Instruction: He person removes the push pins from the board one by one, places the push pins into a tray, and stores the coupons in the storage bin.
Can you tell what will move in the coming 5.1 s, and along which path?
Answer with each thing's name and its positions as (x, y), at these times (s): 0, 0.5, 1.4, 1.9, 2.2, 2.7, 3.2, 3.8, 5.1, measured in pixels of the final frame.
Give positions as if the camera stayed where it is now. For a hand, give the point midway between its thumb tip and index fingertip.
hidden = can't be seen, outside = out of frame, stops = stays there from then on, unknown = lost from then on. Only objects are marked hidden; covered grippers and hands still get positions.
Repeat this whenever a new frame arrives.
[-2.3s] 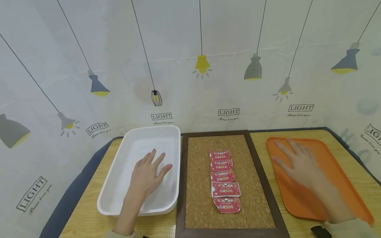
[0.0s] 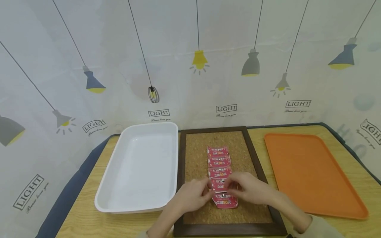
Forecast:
pink coupon: (225, 200) (225, 200) (225, 200) (224, 201) (224, 201) (224, 200) (217, 188) (200, 172) (158, 163)
silver push pin: (224, 195) (224, 195) (223, 196) (223, 195) (222, 195) (222, 192) (227, 181) (241, 168) (280, 157)
left hand: (212, 188) (212, 191) (212, 192) (211, 192) (211, 192) (211, 191) (206, 179) (191, 166) (151, 160)
right hand: (225, 186) (221, 192) (221, 192) (221, 192) (220, 192) (221, 189) (227, 177) (240, 166) (276, 156)

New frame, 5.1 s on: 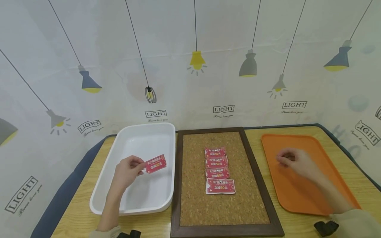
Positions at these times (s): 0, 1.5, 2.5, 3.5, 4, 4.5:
pink coupon: (155, 164) (139, 170) stops
silver push pin: (277, 157) (291, 160) stops
left hand: (148, 161) (131, 171) (133, 162) (163, 159) (184, 164) (202, 172)
right hand: (273, 156) (286, 159) (289, 151) (263, 150) (248, 154) (234, 162)

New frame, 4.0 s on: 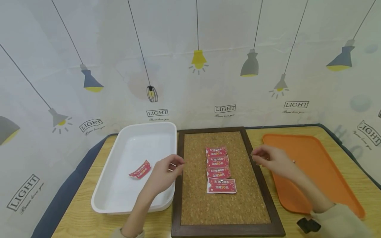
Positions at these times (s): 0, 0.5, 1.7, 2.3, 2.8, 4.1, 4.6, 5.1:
pink coupon with white border: (221, 186) (221, 186) (221, 186) (221, 186) (222, 187) (222, 187) (219, 182) (209, 171)
silver push pin: (221, 181) (221, 181) (221, 181) (221, 181) (221, 181) (221, 179) (225, 172) (237, 161)
left hand: (185, 164) (203, 172) (208, 178) (208, 178) (208, 178) (208, 178) (207, 173) (197, 163)
right hand: (249, 154) (235, 161) (221, 176) (221, 176) (221, 177) (220, 175) (224, 170) (236, 159)

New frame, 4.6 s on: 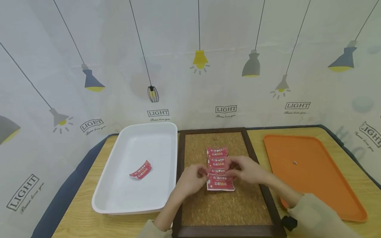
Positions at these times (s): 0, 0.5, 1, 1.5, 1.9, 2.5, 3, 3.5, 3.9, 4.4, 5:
pink coupon with white border: (220, 182) (210, 171) (194, 166) (174, 160) (159, 160) (144, 164) (143, 167) stops
silver push pin: (226, 173) (238, 162) (251, 157) (269, 152) (283, 150) (298, 155) (301, 161) (301, 162) stops
left hand: (208, 173) (198, 164) (182, 160) (162, 156) (149, 158) (135, 161) (132, 166) (133, 169) (132, 168) (133, 164) (149, 160)
right hand: (225, 170) (237, 160) (251, 156) (266, 151) (279, 149) (294, 153) (296, 159) (296, 161) (298, 160) (299, 155) (285, 151)

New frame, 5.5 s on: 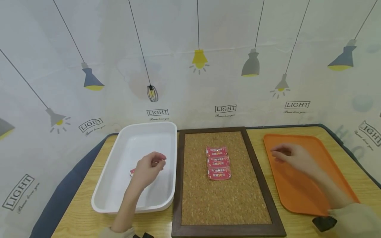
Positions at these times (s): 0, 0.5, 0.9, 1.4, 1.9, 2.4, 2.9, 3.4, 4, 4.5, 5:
silver push pin: (219, 170) (219, 170) (219, 170) (219, 170) (219, 170) (219, 170) (219, 169) (219, 170) (219, 169) (221, 166) (227, 159)
left hand: (167, 159) (188, 161) (200, 164) (206, 168) (208, 169) (208, 170) (208, 170) (208, 170) (208, 171) (207, 171) (206, 165)
right hand: (268, 150) (250, 154) (235, 156) (224, 161) (220, 164) (219, 165) (219, 166) (219, 167) (219, 166) (220, 164) (227, 157)

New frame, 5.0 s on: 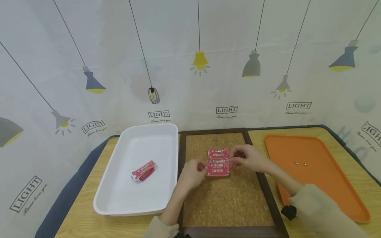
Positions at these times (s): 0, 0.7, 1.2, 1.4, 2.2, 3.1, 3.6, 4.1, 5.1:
pink coupon: (218, 169) (200, 161) (181, 159) (173, 159) (146, 162) (138, 168) (138, 170) (139, 170) hidden
silver push pin: (229, 160) (249, 155) (267, 152) (275, 152) (299, 154) (311, 163) (311, 163) (311, 164) hidden
left hand: (207, 166) (191, 160) (173, 159) (165, 159) (139, 162) (132, 170) (133, 171) (130, 166) (154, 157)
right hand: (228, 159) (248, 154) (265, 152) (272, 152) (294, 152) (306, 161) unknown

